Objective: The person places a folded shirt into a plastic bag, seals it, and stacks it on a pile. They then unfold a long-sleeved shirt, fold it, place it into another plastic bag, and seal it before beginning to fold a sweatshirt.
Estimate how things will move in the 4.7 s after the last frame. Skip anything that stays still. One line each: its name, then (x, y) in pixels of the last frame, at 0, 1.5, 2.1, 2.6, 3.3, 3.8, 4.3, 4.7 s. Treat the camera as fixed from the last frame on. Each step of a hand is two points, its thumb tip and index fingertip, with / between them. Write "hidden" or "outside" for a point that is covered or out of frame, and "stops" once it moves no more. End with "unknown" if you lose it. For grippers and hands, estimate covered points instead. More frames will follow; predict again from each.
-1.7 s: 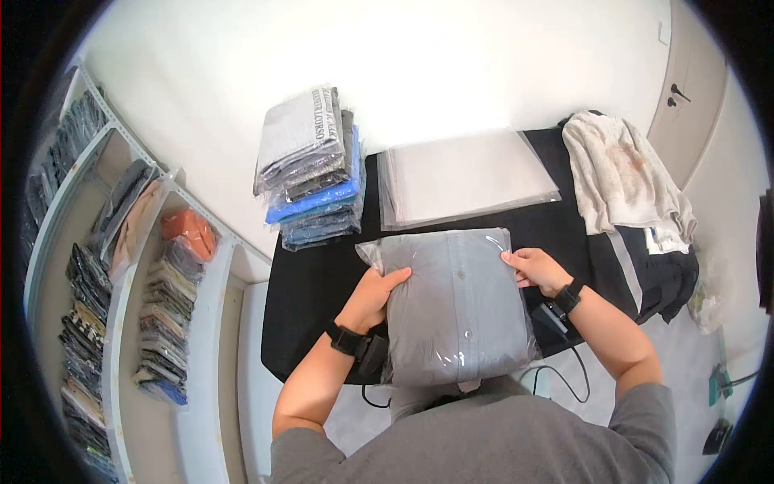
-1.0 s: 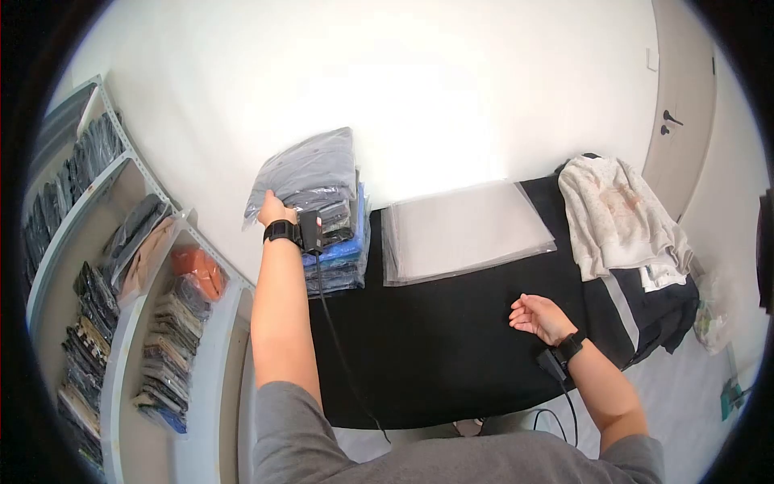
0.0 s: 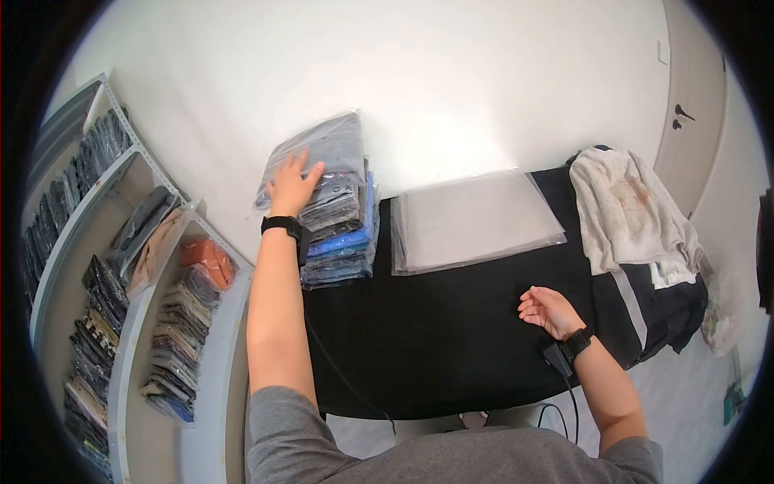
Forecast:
cream patterned sweatshirt: (631, 208) (631, 207) (525, 342) (514, 343) (208, 290) (452, 331) (477, 339) (482, 343)
left hand: (317, 167)/(301, 150) (453, 302)/(442, 319) (434, 298)/(468, 305) (417, 336)/(421, 320) (90, 386)/(97, 362) (562, 376)/(557, 355) (390, 344)/(380, 317) (387, 369)/(382, 349)
right hand: (535, 287)/(525, 299) (632, 199)/(636, 199) (561, 376)/(557, 367) (575, 282)/(582, 273) (279, 118)/(275, 128) (541, 214)/(533, 197) (556, 324)/(566, 329) (580, 309)/(580, 295)

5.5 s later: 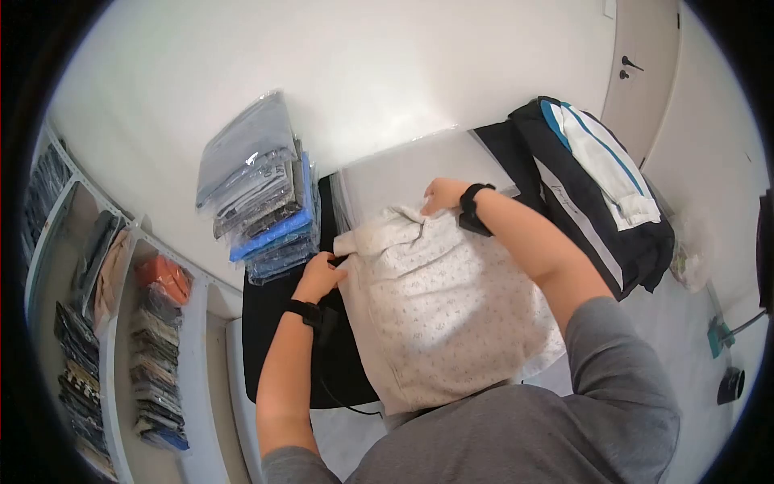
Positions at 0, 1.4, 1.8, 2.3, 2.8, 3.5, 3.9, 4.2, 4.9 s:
cream patterned sweatshirt: (441, 309) (463, 296) (462, 307) (477, 294) (477, 294) (468, 268) (468, 275) (470, 269) (454, 276)
left hand: (343, 270)/(337, 264) (383, 366)/(374, 359) (360, 382)/(353, 377) (389, 394)/(391, 371) (366, 358)/(370, 345) (375, 304)/(369, 297) (374, 304)/(368, 295) (355, 327)/(356, 324) (348, 327)/(343, 330)
right hand: (423, 213)/(428, 198) (560, 335)/(552, 332) (576, 322)/(563, 321) (557, 362)/(549, 356) (592, 311)/(574, 305) (561, 335)/(567, 328) (581, 206)/(551, 209) (574, 260)/(572, 262) (560, 281)/(569, 278)

